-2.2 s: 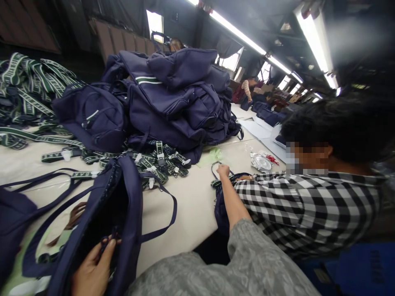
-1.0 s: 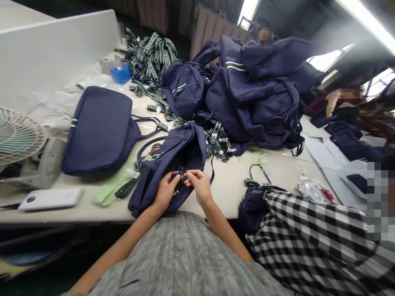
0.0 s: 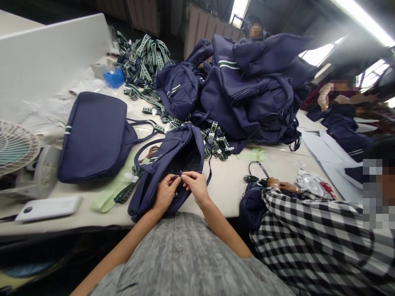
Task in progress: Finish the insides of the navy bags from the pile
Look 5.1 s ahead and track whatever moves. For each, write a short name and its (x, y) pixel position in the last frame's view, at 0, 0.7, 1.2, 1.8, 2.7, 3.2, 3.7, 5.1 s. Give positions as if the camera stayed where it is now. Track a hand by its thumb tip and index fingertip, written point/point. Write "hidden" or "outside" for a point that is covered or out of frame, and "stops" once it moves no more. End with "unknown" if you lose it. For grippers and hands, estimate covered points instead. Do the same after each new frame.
left hand: (182, 178)/(180, 179) (176, 171)/(178, 172) (182, 170)/(181, 172) (185, 177)/(186, 175) (179, 172)/(180, 174) (189, 165)/(189, 167) (194, 160)/(193, 162) (189, 159)/(188, 161)
right hand: (182, 176)/(181, 175) (186, 171)/(185, 173) (183, 174)/(181, 174) (183, 179)/(180, 187) (197, 180)/(196, 182) (204, 160)/(200, 153) (193, 157)/(195, 159) (199, 159)/(197, 159)

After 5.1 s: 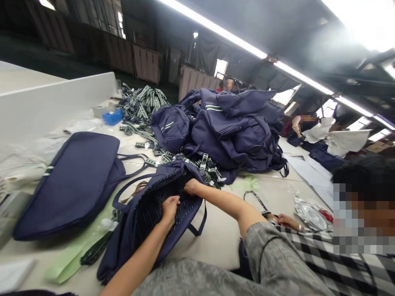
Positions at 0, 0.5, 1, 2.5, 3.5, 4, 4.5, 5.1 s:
left hand: (180, 196)/(179, 198) (180, 196)/(179, 199) (185, 193)/(186, 195) (195, 191)/(194, 193) (195, 188)/(195, 190) (196, 188)/(197, 191) (199, 192)/(199, 189) (201, 190)/(200, 194)
right hand: (191, 194)/(189, 195) (188, 193)/(186, 194) (195, 190)/(193, 188) (198, 187)/(193, 183) (198, 189)/(195, 185) (197, 190)/(198, 189) (203, 181)/(199, 180) (204, 187)/(202, 186)

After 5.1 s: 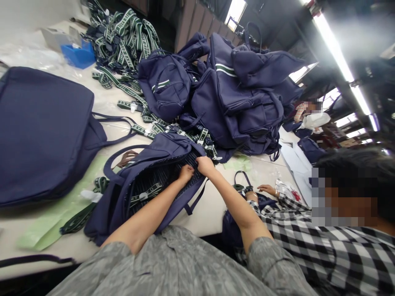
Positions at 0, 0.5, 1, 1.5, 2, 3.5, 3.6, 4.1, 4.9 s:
left hand: (195, 168)/(193, 171) (195, 168)/(194, 171) (195, 170)/(192, 170) (194, 170)/(189, 171) (192, 168)/(188, 170) (191, 166)/(188, 166) (191, 167)/(189, 167) (191, 168)/(190, 169) (177, 162)/(178, 163)
right hand: (200, 165)/(197, 164) (195, 168)/(196, 166) (195, 168)/(196, 167) (192, 168)/(192, 168) (192, 168)/(192, 168) (193, 166)/(193, 166) (194, 167)/(193, 167) (195, 168)/(194, 168) (191, 165)/(188, 165)

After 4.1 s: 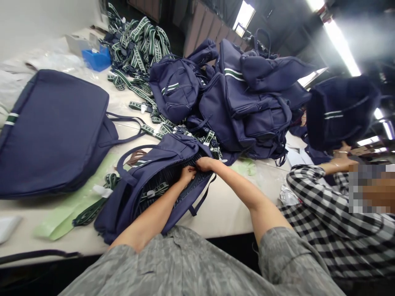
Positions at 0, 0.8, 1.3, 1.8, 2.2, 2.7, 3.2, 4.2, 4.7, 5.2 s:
navy bag with patterned lining: (156, 184) (156, 185) (154, 188) (154, 193) (153, 198) (155, 195) (156, 194) stops
left hand: (197, 169)/(195, 170) (183, 162)/(184, 164) (176, 160)/(179, 163) (179, 169)/(178, 171) (191, 185)/(193, 182) (190, 180)/(190, 178) (188, 181)/(188, 180) (188, 179)/(186, 178) stops
right hand: (201, 169)/(199, 169) (197, 166)/(194, 166) (188, 173)/(186, 173) (183, 182)/(179, 183) (192, 181)/(188, 179) (192, 182)/(192, 176) (191, 181)/(191, 172) (188, 179)/(185, 181) stops

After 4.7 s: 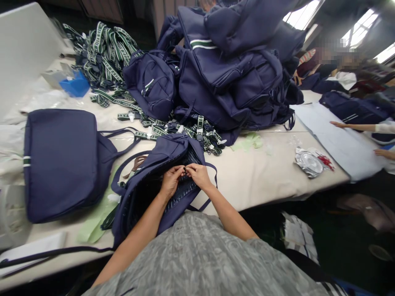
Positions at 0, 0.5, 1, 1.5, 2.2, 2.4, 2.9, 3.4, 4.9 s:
left hand: (184, 169)/(184, 167) (184, 169)/(184, 168) (184, 169)/(184, 169) (185, 169)/(184, 169) (185, 170)/(185, 169) (185, 170)/(185, 170) (185, 172)/(185, 173) stops
right hand: (187, 168)/(184, 170) (186, 169)/(184, 172) (187, 170)/(185, 172) (186, 170)/(185, 173) (187, 170)/(185, 173) (187, 170)/(185, 173) (187, 173)/(185, 176) (188, 173)/(185, 173) (246, 184)/(241, 182)

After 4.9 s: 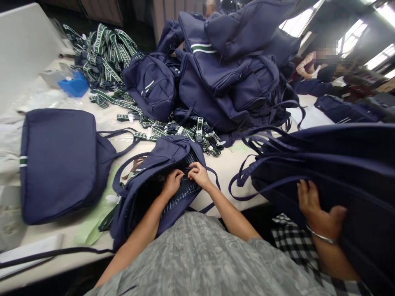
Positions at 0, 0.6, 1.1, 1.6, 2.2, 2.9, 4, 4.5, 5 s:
navy bag with patterned lining: (160, 189) (156, 192) (153, 192) (142, 208) (119, 218) hidden (156, 181) (150, 182) (151, 183)
left hand: (182, 175)/(184, 176) (163, 182)/(168, 179) (150, 199)/(140, 185) (124, 192)/(125, 192) (81, 228)/(77, 213) unknown
right hand: (246, 183)/(240, 182) (185, 173)/(186, 169) (193, 175)/(192, 170) (183, 180)/(182, 178) (162, 173)/(151, 166) unknown

